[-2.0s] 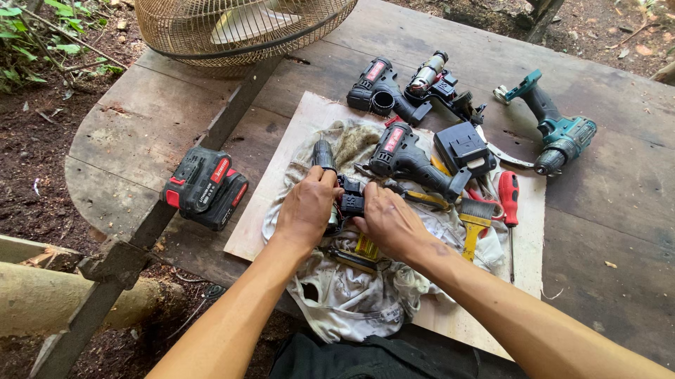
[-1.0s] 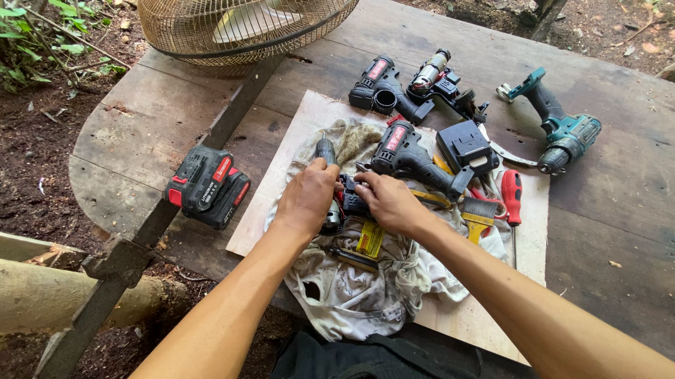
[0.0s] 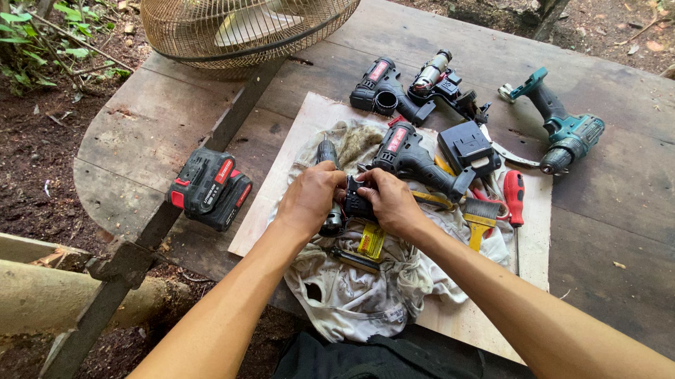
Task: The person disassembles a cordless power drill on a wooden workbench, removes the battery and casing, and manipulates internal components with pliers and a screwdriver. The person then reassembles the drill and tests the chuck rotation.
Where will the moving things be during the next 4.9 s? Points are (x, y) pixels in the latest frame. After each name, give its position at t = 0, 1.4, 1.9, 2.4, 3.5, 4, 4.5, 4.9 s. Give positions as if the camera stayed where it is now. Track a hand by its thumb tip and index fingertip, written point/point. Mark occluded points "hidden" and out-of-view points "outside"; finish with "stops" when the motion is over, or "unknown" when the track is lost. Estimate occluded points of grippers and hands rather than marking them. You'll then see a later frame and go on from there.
right hand: (361, 189)/(362, 179) (360, 191)/(359, 179) (359, 191)/(358, 178) (359, 192)/(358, 180) (347, 197)/(344, 183) (348, 188)/(343, 182) (347, 192)/(347, 183) (347, 194)/(347, 184)

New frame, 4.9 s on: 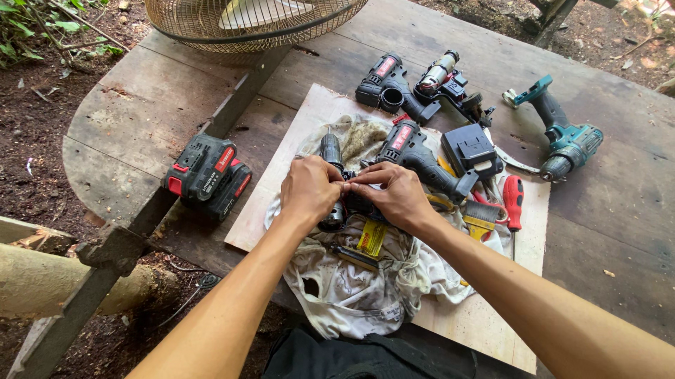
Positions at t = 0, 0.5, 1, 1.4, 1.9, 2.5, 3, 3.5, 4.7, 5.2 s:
left hand: (348, 184)/(341, 183) (349, 189)/(341, 184) (346, 181)/(349, 167) (346, 178)/(346, 165) (343, 176)/(345, 163) (340, 169)/(349, 169) (344, 181)/(351, 164) (337, 168)/(348, 163) (342, 172)/(351, 171) (343, 171)/(350, 175)
right hand: (352, 189)/(353, 179) (357, 192)/(354, 182) (369, 192)/(367, 175) (373, 214)/(370, 201) (375, 215)/(370, 196) (372, 219)/(368, 202) (366, 213)/(370, 196) stops

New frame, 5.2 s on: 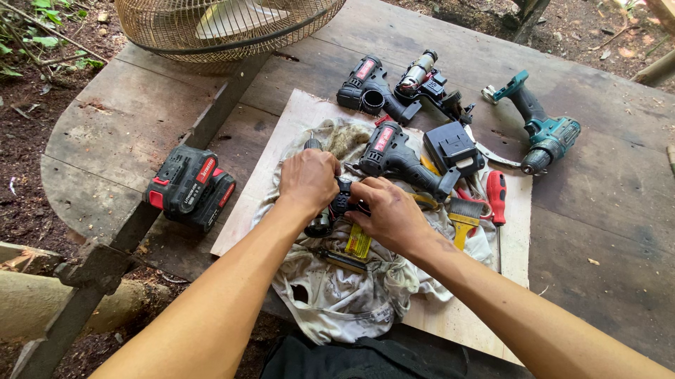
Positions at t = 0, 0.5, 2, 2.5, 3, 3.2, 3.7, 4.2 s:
left hand: (327, 173)/(334, 177) (330, 174)/(338, 176) (322, 168)/(332, 162) (328, 165)/(331, 165) (326, 223)/(332, 210) (323, 224)/(325, 221) (321, 238)/(332, 213) (329, 236)/(331, 228)
right hand: (350, 216)/(355, 203) (350, 216)/(356, 203) (352, 215)/(351, 196) (350, 203)/(354, 195) (351, 207)/(351, 198) (351, 207)/(352, 198) (354, 220)/(352, 199) (354, 219)/(354, 200)

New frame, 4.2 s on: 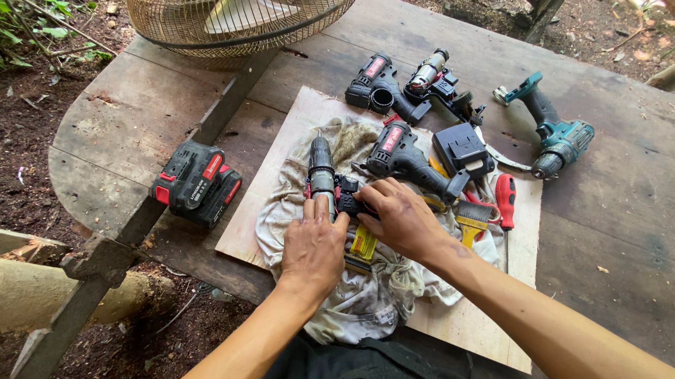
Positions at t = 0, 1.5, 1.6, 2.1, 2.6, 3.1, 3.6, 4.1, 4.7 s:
left hand: (335, 234)/(337, 226) (332, 189)/(338, 182) (333, 189)/(336, 185) (327, 194)/(334, 181) (331, 195)/(335, 189) (330, 190)/(339, 182) (326, 191)/(334, 186) (326, 196)/(332, 183) (303, 209)/(308, 185)
right hand: (361, 218)/(362, 199) (344, 170)/(348, 164) (344, 170)/(346, 163) (345, 171)/(345, 164) (347, 170)/(343, 164) (349, 158)/(346, 155) (411, 167)/(410, 162) (441, 188)/(443, 182) (416, 177)/(434, 167)

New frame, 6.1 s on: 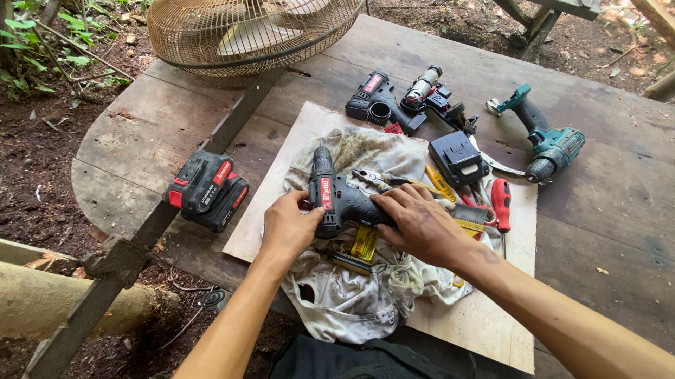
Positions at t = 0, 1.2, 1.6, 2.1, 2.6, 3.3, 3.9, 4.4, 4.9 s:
right hand: (380, 230)/(374, 194) (377, 232)/(371, 198) (377, 233)/(370, 198) (396, 245)/(400, 185) (397, 241)/(400, 186) (401, 243)/(402, 191) (396, 239)/(402, 186) (356, 223)/(348, 193) (357, 225)/(350, 199)

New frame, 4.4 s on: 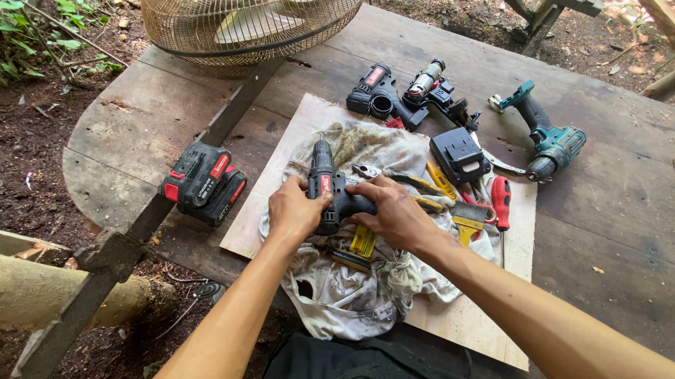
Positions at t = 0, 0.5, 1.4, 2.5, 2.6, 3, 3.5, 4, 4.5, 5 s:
black cordless drill body with motor and chuck: (336, 206) (335, 206) (338, 205) (342, 201) (338, 198) (338, 180) (333, 171) (336, 171) (335, 178) (342, 194)
black drill casing half with red label: (346, 199) (345, 200) (344, 196) (347, 192) (345, 190) (345, 173) (342, 163) (345, 164) (346, 168) (353, 185)
left hand: (331, 197)/(305, 188) (331, 201)/(305, 194) (340, 206)/(317, 212) (347, 208)/(317, 208) (342, 205)/(317, 204) (331, 181)/(308, 173) (330, 171)/(300, 166) (337, 157)/(334, 172) (331, 142)/(332, 148) (335, 161)/(342, 165)
right hand: (354, 219)/(347, 188) (356, 221)/(348, 194) (357, 218)/(351, 187) (357, 215)/(356, 189) (354, 213)/(355, 187) (360, 192)/(353, 161) (354, 182)/(355, 156) (362, 178)/(357, 150) (355, 192)/(360, 149) (366, 212)/(364, 163)

